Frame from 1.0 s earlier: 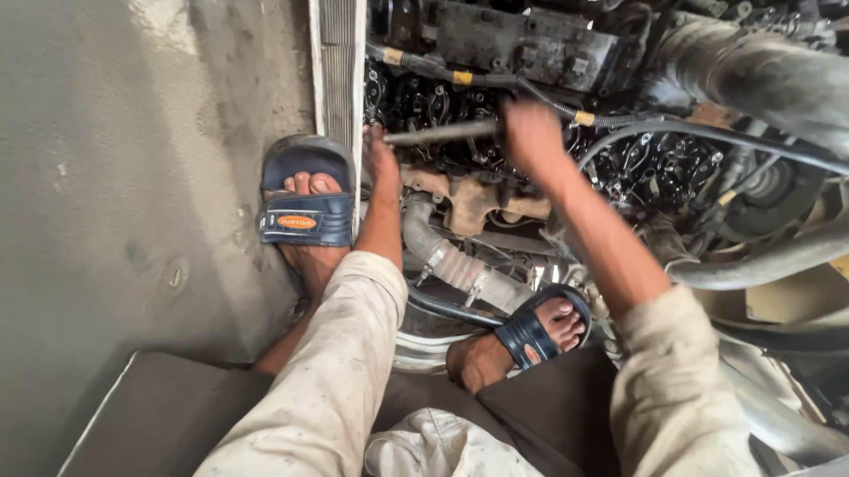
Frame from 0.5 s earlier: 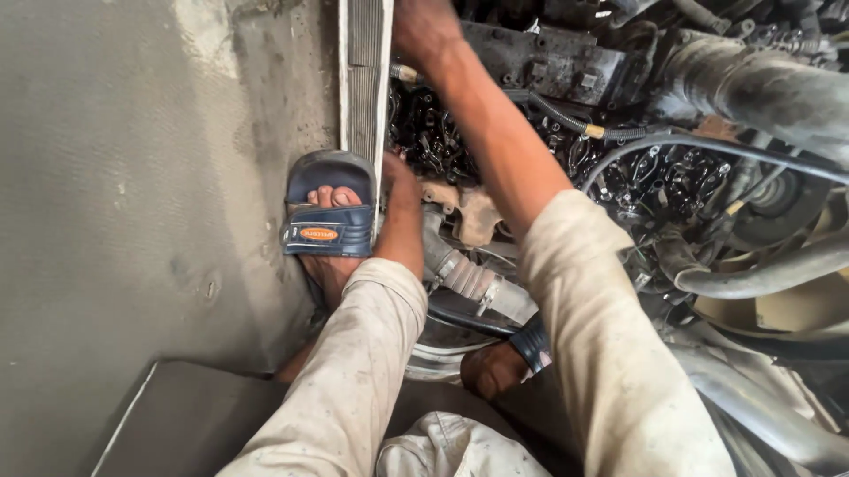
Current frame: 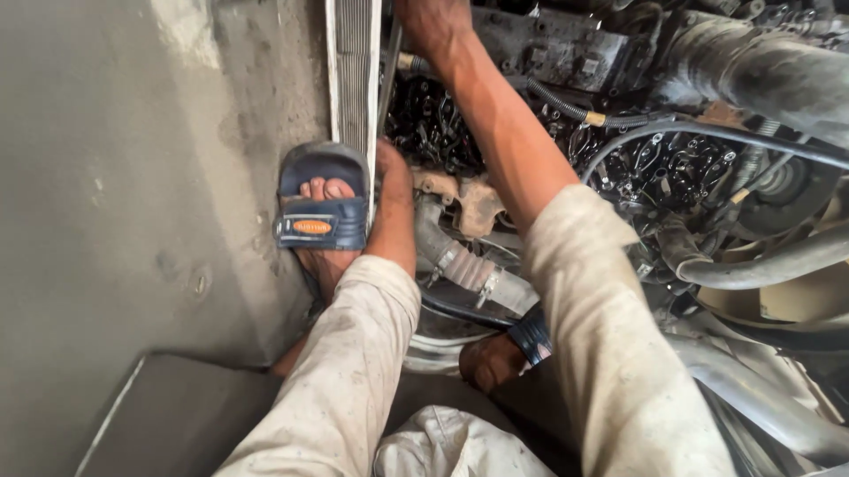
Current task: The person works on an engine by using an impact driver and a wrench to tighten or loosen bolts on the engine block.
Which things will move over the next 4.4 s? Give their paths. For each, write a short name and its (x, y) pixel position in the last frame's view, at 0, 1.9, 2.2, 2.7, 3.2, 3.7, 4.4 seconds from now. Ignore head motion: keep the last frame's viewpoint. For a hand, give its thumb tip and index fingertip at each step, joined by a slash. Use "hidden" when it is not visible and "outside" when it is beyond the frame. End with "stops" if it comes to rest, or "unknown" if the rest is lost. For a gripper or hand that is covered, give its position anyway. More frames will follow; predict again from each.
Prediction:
long metal socket wrench: (390, 73) (379, 84) (400, 100) (438, 129) (427, 184) (427, 179) (408, 74)
left hand: (364, 133)/(368, 142) (366, 132)/(369, 135) (384, 138)/(375, 139) (377, 142)/(371, 147) (356, 130)/(356, 126) (364, 128)/(360, 127) (368, 125)/(359, 133)

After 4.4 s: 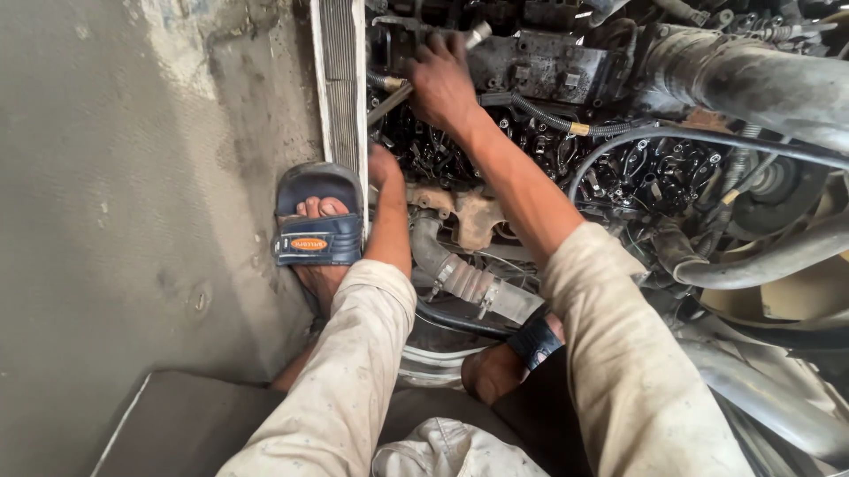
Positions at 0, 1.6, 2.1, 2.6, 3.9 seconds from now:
left hand: (372, 139)/(363, 147) (442, 156)/(441, 140) (465, 160)/(455, 157) (382, 134)/(373, 130) (370, 140)/(352, 138)

